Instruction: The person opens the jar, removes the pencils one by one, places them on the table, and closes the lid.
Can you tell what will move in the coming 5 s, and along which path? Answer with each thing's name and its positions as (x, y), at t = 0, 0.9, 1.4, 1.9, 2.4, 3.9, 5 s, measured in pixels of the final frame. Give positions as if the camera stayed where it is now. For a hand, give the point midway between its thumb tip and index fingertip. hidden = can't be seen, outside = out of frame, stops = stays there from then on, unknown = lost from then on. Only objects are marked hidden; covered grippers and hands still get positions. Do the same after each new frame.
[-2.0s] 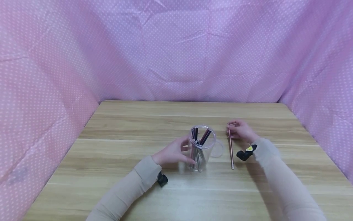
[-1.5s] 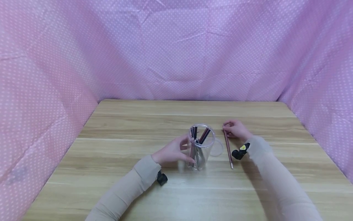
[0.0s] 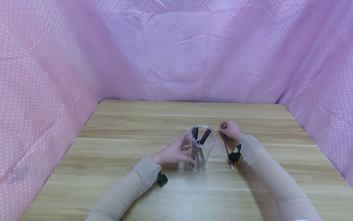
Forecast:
right hand: (220, 131) (220, 116) (218, 113) (212, 122) (210, 134) (202, 141) (197, 137)

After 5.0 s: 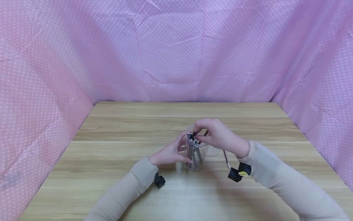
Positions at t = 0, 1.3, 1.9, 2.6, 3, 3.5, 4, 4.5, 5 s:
dark blue pencil: hidden (195, 141) (193, 138) (199, 124) (204, 114) (209, 105) (220, 106) (231, 125) (237, 137)
right hand: (194, 138) (195, 137) (192, 130) (202, 105) (207, 87) (213, 76) (223, 78) (227, 100) (231, 115)

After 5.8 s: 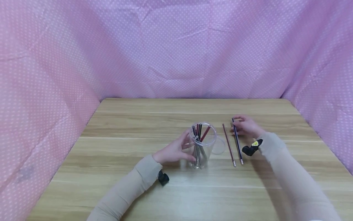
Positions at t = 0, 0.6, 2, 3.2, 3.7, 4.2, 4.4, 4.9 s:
dark blue pencil: (237, 141) (223, 137) (232, 145) stops
left hand: (196, 144) (187, 136) (194, 145) (198, 146) (196, 144) (196, 145) (197, 146) (195, 143)
right hand: (233, 121) (224, 120) (225, 127) (227, 119) (221, 114) (216, 120) (215, 126) (211, 133)

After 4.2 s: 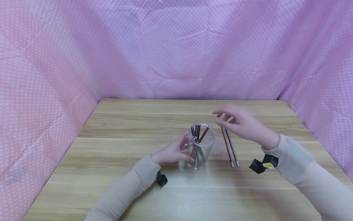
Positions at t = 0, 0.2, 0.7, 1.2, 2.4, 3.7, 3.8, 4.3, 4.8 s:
pinkish red pencil: (202, 137) (202, 137) (202, 137) (202, 137) (202, 137) (198, 140) (198, 140) (196, 138) (195, 136)
left hand: (194, 144) (194, 145) (192, 142) (187, 137) (190, 142) (194, 144) (193, 143) (189, 140) (187, 137)
right hand: (214, 118) (213, 124) (209, 131) (200, 128) (200, 134) (195, 135) (194, 134) (189, 131) (185, 123)

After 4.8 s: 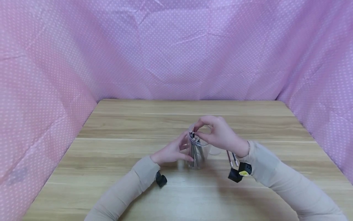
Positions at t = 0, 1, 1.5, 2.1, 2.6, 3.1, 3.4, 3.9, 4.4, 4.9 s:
pinkish red pencil: (196, 139) (218, 123) (222, 120) (224, 119) (221, 128) (227, 136) (236, 140) (242, 148) (240, 150) (238, 152)
left hand: (194, 145) (199, 155) (199, 155) (195, 152) (189, 147) (190, 148) (191, 149) stops
right hand: (194, 132) (223, 91) (227, 91) (231, 94) (224, 106) (227, 113) (232, 116) (237, 125) (236, 129) (231, 131)

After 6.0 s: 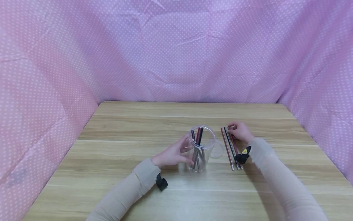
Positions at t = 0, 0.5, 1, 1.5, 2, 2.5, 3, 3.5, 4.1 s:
pinkish red pencil: (234, 148) (237, 151) (238, 156) stops
right hand: (228, 130) (229, 128) (230, 126) (224, 125) (224, 120) (217, 120) (208, 127) (205, 134) (204, 137)

